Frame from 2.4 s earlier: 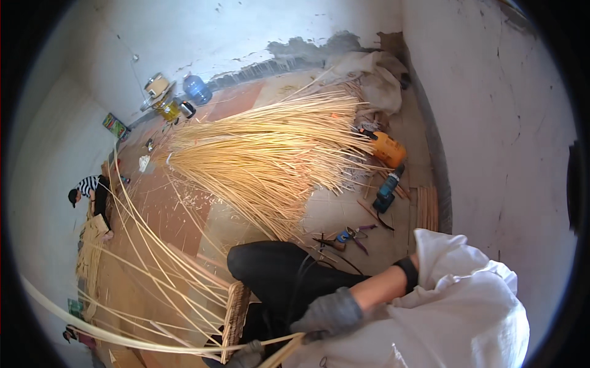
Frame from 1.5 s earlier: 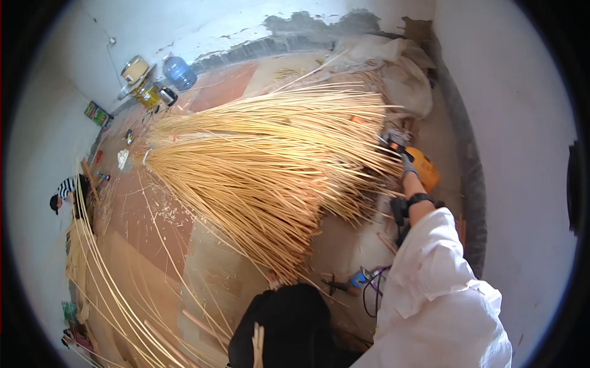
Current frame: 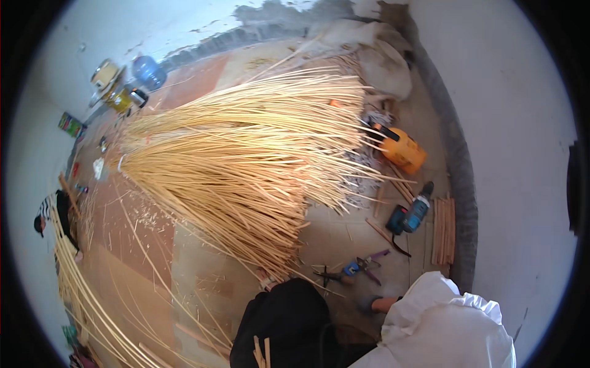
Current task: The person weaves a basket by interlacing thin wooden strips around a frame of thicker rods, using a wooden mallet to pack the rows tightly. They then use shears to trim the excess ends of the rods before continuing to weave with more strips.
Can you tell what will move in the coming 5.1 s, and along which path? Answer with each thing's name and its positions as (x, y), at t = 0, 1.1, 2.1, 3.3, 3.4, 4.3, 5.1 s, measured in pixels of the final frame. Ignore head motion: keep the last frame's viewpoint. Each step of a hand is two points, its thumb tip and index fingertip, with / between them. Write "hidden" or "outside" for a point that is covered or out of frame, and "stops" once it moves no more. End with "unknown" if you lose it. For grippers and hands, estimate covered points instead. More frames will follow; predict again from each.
purple-handled shears: (371, 264) (368, 233) (288, 332) (271, 342) (272, 345) (275, 334) (270, 312)
bunch of thin wicker strips: (262, 354) (265, 358) outside outside outside outside outside
right hand: (359, 308)/(357, 302) (357, 242)/(358, 244) (273, 362)/(270, 338) outside/(253, 348) (273, 367)/(257, 354) (263, 357)/(258, 332) (258, 349)/(249, 336)

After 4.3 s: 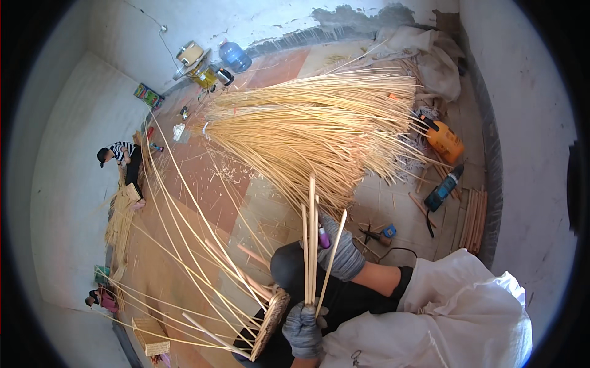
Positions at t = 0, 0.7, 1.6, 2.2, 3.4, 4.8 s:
purple-handled shears: (321, 228) (322, 211) (332, 210) hidden hidden hidden
bunch of thin wicker strips: (313, 271) (311, 272) (319, 272) (308, 275) (294, 323) (279, 347)
left hand: (306, 304)/(316, 307) (303, 306)/(311, 306) (304, 302)/(317, 302) (301, 293)/(307, 290) (292, 361)/(290, 361) (284, 342)/(279, 338)
right hand: (307, 245)/(310, 224) (305, 237)/(301, 230) (321, 220)/(320, 212) (345, 239)/(329, 228) (309, 330)/(295, 330) (298, 342)/(297, 314)

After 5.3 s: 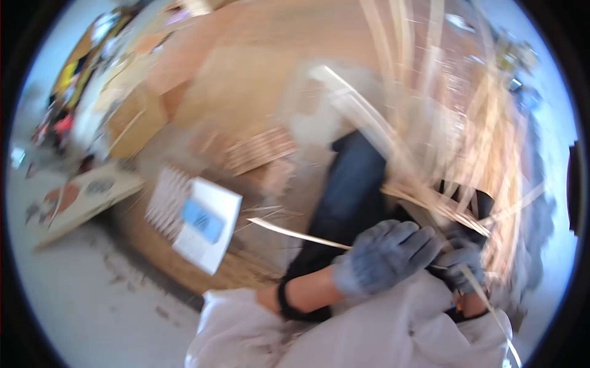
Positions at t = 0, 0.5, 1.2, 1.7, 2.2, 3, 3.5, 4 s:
unfinished wicker basket with upright rods: (436, 208) (436, 208) (436, 208) (436, 208) (434, 197) (430, 193) (432, 201) (430, 202)
bunch of thin wicker strips: (419, 216) (396, 258) (379, 253) (402, 240) (423, 248) stops
thin wicker strip: hidden hidden hidden (479, 258) (458, 300) (424, 283) (424, 288) (485, 165)
left hand: (412, 259)/(433, 236) (275, 206)/(267, 194) (203, 207)/(180, 218) (312, 196)/(308, 168) (415, 216)/(423, 229) (400, 222)/(405, 233) (406, 209)/(409, 217) (395, 192)/(392, 189)
right hand: (452, 276)/(444, 266) (458, 254)/(452, 256) (452, 257)/(444, 257) (491, 258)/(483, 253) (437, 264)/(442, 242) (412, 279)/(412, 261) (409, 281)/(411, 260) (455, 181)/(445, 191)

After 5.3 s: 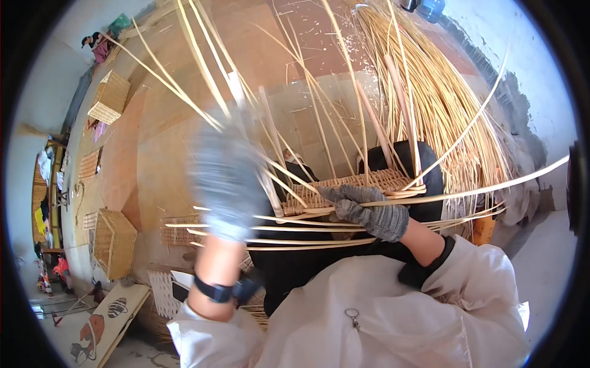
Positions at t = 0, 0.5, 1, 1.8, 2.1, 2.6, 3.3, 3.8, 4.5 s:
bunch of thin wicker strips: (318, 242) (318, 242) (318, 242) (318, 242) (352, 259) (337, 250) stops
thin wicker strip: (433, 198) (470, 173) (351, 102) (467, 179) (450, 173) stops
thin wicker strip: hidden hidden hidden hidden hidden (410, 253) (396, 221) (420, 231) (443, 188)
left hand: (277, 160)/(269, 140) (360, 222)/(347, 176) (372, 206)/(354, 191) (367, 215)/(352, 177) (298, 256)/(302, 250) (341, 233)/(348, 220) (310, 224)/(306, 201) (371, 220)/(367, 213) (381, 206)/(365, 179)
right hand: (339, 208)/(324, 198) (436, 190)/(430, 185) (332, 125)/(329, 103) (402, 192)/(385, 181) (416, 239)/(409, 223) (462, 238)/(444, 233) (480, 236)/(468, 230) (455, 242)/(453, 247) (465, 182)/(462, 170)

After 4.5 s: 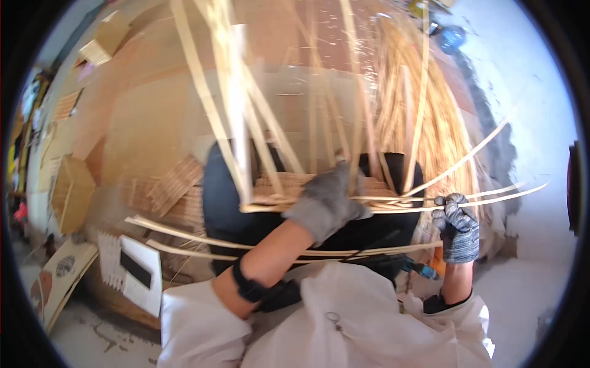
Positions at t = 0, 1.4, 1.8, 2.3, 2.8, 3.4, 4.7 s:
bunch of thin wicker strips: (318, 255) (318, 255) (318, 255) (318, 255) (318, 255) (347, 250) (271, 252)
thin wicker strip: (429, 209) (492, 215) stops
left hand: (362, 211)/(351, 179) (369, 156)/(359, 167) (368, 160)/(352, 165) (369, 157)/(367, 165) (358, 211)/(370, 185) (281, 237)/(280, 231) (298, 210)/(307, 171)
right hand: (448, 208)/(448, 196) (402, 107)/(402, 93) (409, 129)/(407, 113) (446, 152)/(443, 124) (421, 222)/(426, 205) (392, 250)/(393, 248) (405, 261)/(398, 256)

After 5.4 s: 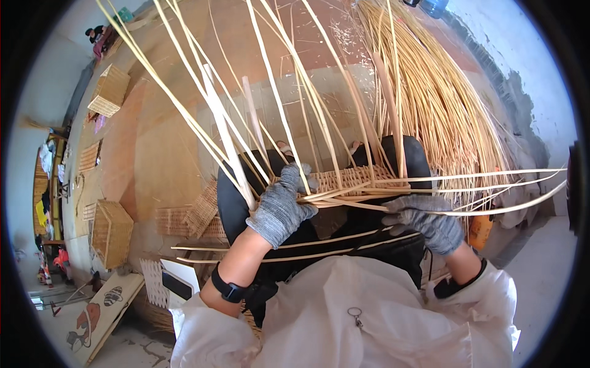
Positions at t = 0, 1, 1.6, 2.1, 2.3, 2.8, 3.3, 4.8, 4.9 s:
unfinished wicker basket with upright rods: (332, 186) (322, 187) (328, 188) (322, 191) (324, 191) (319, 189) (319, 185) (375, 201) (366, 203)
thin wicker strip: (429, 213) (372, 20) (465, 129) (490, 188) (499, 192) (506, 201) hidden hidden hidden
left hand: (313, 210)/(306, 172) (368, 181)/(355, 166) (363, 208)/(372, 179) (399, 197)/(385, 148) (390, 199)/(382, 155) (399, 195)/(382, 156) (406, 153)/(391, 156) (347, 172)/(358, 192) (331, 165)/(348, 183)
right hand: (402, 217)/(396, 211) (356, 100)/(375, 71) (393, 203)/(420, 138) (390, 161)/(392, 154) (380, 153)/(383, 148) (402, 205)/(399, 179) (413, 235)/(425, 218) (358, 244)/(351, 232) (377, 207)/(364, 213)

